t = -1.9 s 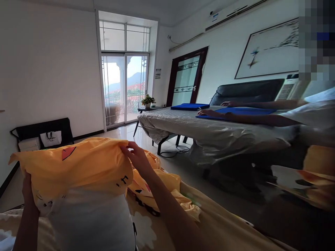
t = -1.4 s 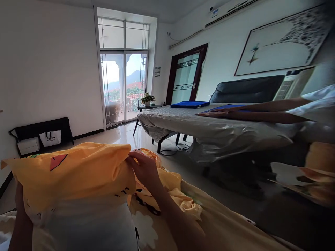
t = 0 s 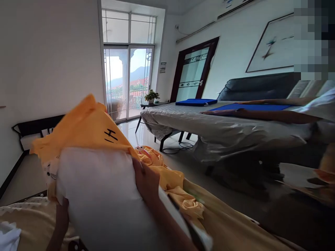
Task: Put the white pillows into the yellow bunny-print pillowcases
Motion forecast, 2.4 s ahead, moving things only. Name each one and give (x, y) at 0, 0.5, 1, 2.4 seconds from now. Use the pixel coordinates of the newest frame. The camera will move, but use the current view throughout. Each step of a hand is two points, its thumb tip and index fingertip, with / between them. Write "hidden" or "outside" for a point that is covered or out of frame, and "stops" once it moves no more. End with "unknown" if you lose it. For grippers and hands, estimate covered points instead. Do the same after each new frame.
white pillow with dark stripe: (107, 202) (152, 229) (160, 232) (155, 245)
yellow bunny-print pillowcase: (86, 131) (81, 199) (82, 191) (85, 192)
right hand: (131, 160)/(133, 174) (105, 195)/(108, 200) (106, 214)/(107, 197) (106, 221)/(108, 216)

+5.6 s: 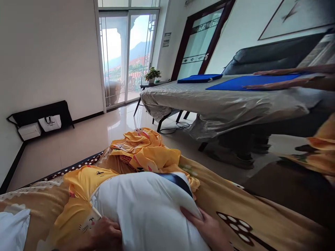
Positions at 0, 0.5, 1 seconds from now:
white pillow with dark stripe: (149, 211) (131, 153) (142, 176)
yellow bunny-print pillowcase: (83, 195) (96, 192) (97, 204)
left hand: (119, 238)/(116, 237) (151, 199)/(154, 199) (70, 177)/(59, 153)

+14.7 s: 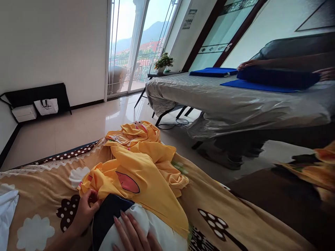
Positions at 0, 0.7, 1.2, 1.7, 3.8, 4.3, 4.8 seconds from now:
white pillow with dark stripe: (137, 227) (138, 228) (141, 228) (142, 229) (117, 181) (108, 192) (133, 221)
yellow bunny-print pillowcase: (137, 185) (142, 185) (140, 181) (144, 182) (118, 144) (123, 138) (122, 174)
left hand: (102, 199)/(100, 199) (110, 202)/(109, 203) (103, 196)/(108, 197) (103, 193)/(105, 193) (83, 181)/(83, 175) (63, 151)/(63, 149) (118, 189)/(124, 197)

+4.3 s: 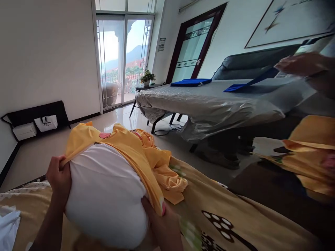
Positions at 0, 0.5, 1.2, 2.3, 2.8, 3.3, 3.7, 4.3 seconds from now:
white pillow with dark stripe: (107, 194) (131, 218) (126, 223) (145, 217) (137, 216) (119, 202) (88, 199) (96, 212)
yellow bunny-print pillowcase: (116, 145) (119, 177) (128, 183) (127, 180) (130, 177) (127, 159) (60, 185) (78, 197)
left hand: (67, 159)/(66, 158) (116, 191)/(122, 198) (120, 205)/(113, 199) (118, 197)/(118, 208) (113, 186)/(113, 192) (93, 168)/(88, 177) (80, 167)/(76, 175) (81, 200)/(81, 188)
right hand: (140, 196)/(142, 203) (151, 212)/(146, 191) (144, 195)/(138, 197) unknown

